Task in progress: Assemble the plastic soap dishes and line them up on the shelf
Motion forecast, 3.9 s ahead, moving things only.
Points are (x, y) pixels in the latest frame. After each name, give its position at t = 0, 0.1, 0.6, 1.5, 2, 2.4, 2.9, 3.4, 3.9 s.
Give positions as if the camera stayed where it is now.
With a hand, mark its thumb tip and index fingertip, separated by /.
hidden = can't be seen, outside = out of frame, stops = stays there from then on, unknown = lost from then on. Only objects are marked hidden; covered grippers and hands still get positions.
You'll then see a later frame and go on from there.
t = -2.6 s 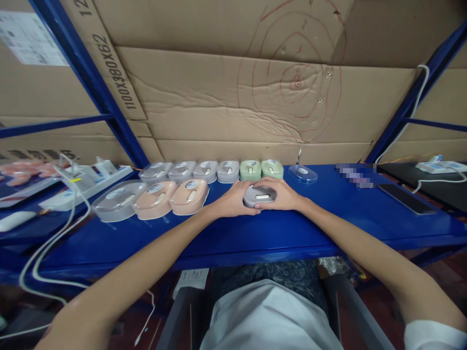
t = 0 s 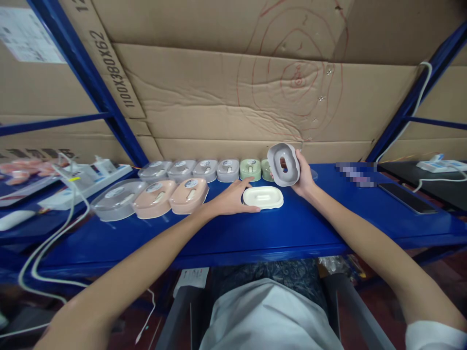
lavender-gray soap dish tray: (284, 164) (284, 165) (276, 172) (264, 183) (262, 192) stops
left hand: (261, 212)/(257, 181) (261, 212)/(257, 181) (261, 212)/(257, 178) (262, 212)/(254, 170) (262, 211)/(253, 173) (261, 211)/(254, 177) (261, 210)/(259, 184) stops
right hand: (298, 147)/(278, 157) (296, 148)/(279, 158) (280, 162)/(278, 173) (263, 183)/(263, 181) (258, 199)/(259, 188) (258, 203)/(258, 190) (257, 205)/(256, 191) (257, 206)/(256, 191) (261, 190)/(259, 182)

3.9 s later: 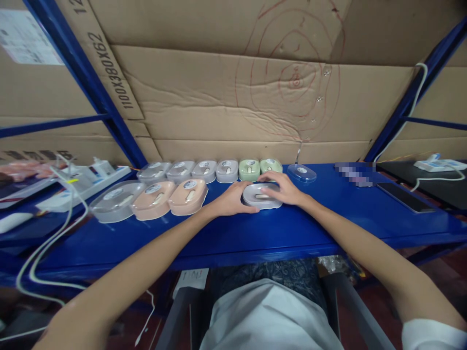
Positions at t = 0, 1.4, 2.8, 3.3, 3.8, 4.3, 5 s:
clear lid of lavender soap dish: (301, 172) (301, 172) (259, 192) (262, 192) stops
right hand: (260, 191)/(258, 182) (289, 174)/(292, 166) (256, 204)/(247, 191) (257, 201)/(248, 189) (264, 175)/(259, 181) (269, 168)/(262, 181) (268, 168)/(262, 181)

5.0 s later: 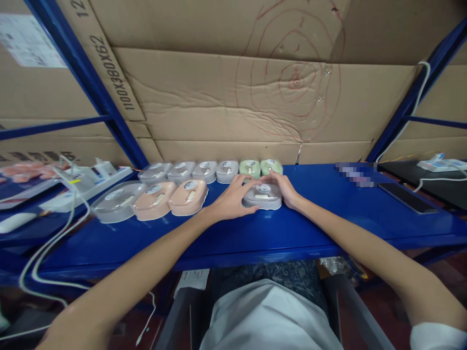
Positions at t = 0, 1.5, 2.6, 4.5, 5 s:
lavender-gray soap dish tray: (263, 197) (216, 195) stops
clear lid of lavender soap dish: (263, 192) (216, 190) stops
left hand: (258, 208)/(264, 186) (234, 192)/(234, 183) (234, 192)/(234, 184) (262, 213)/(264, 213) (262, 213)/(264, 213)
right hand: (268, 168)/(262, 181) (254, 189)/(252, 195) (268, 182)/(266, 170) unknown

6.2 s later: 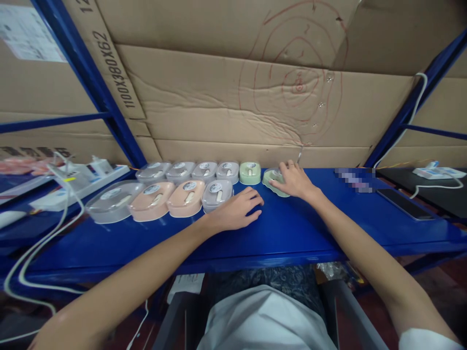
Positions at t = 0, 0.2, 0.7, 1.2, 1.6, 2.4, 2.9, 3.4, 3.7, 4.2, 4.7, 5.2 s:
green soap dish tray: (277, 182) (276, 181) (271, 202) (268, 202) (268, 203) (268, 203) (271, 203) stops
clear lid of green soap dish: (277, 178) (276, 177) (271, 197) (268, 198) (269, 198) (269, 198) (288, 170) (297, 176) stops
left hand: (261, 211)/(264, 209) (261, 211)/(266, 208) (268, 216)/(271, 184) (268, 217)/(267, 183) (268, 220)/(264, 183) (267, 220)/(263, 182) (269, 220)/(260, 179) (268, 218)/(264, 187) stops
right hand: (270, 182)/(278, 172) (271, 190)/(276, 173) (277, 220)/(261, 188) (260, 221)/(256, 191) (260, 217)/(254, 193) (261, 216)/(251, 193) (277, 178)/(279, 161) (286, 180)/(290, 167) (285, 181)/(286, 171) (288, 171)/(286, 164) (292, 152)/(270, 169) (287, 160)/(269, 170)

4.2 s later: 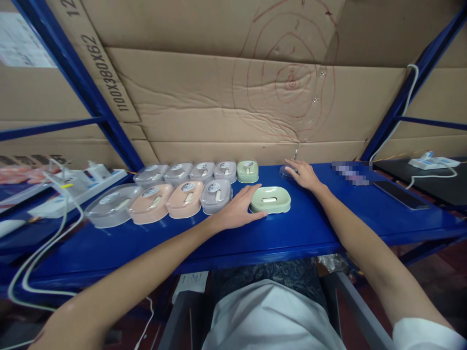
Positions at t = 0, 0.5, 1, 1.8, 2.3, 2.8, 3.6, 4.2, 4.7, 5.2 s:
right hand: (285, 167)/(283, 161) (288, 148)/(267, 166) (283, 156)/(266, 167) (273, 172)/(273, 168) (274, 168)/(276, 169) (277, 160)/(282, 174) (263, 213)/(252, 184) (263, 211)/(254, 185) (263, 211)/(255, 188) (264, 207)/(256, 186)

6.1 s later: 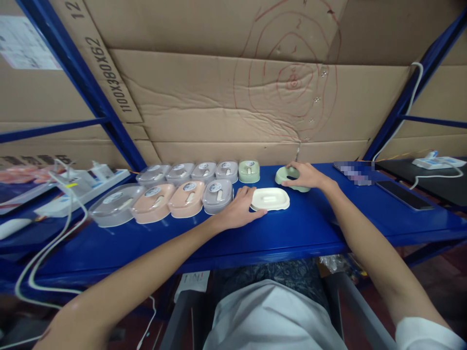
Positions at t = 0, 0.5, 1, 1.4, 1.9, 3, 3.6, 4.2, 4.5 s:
green soap dish tray: (292, 179) (291, 181) (291, 181) (291, 181) (291, 181) (273, 185) (269, 194) stops
left hand: (266, 211)/(262, 193) (266, 211)/(261, 195) (266, 211)/(262, 195) (268, 211)/(259, 184) (266, 210)/(259, 183) (267, 212)/(258, 179) (268, 211)/(255, 177) (267, 212)/(257, 180) (266, 213)/(258, 180)
right hand: (281, 184)/(285, 170) (281, 187)/(283, 173) (281, 188)/(282, 172) (281, 188)/(282, 170) (281, 188)/(282, 170) (270, 197)/(264, 177) (267, 210)/(256, 188) stops

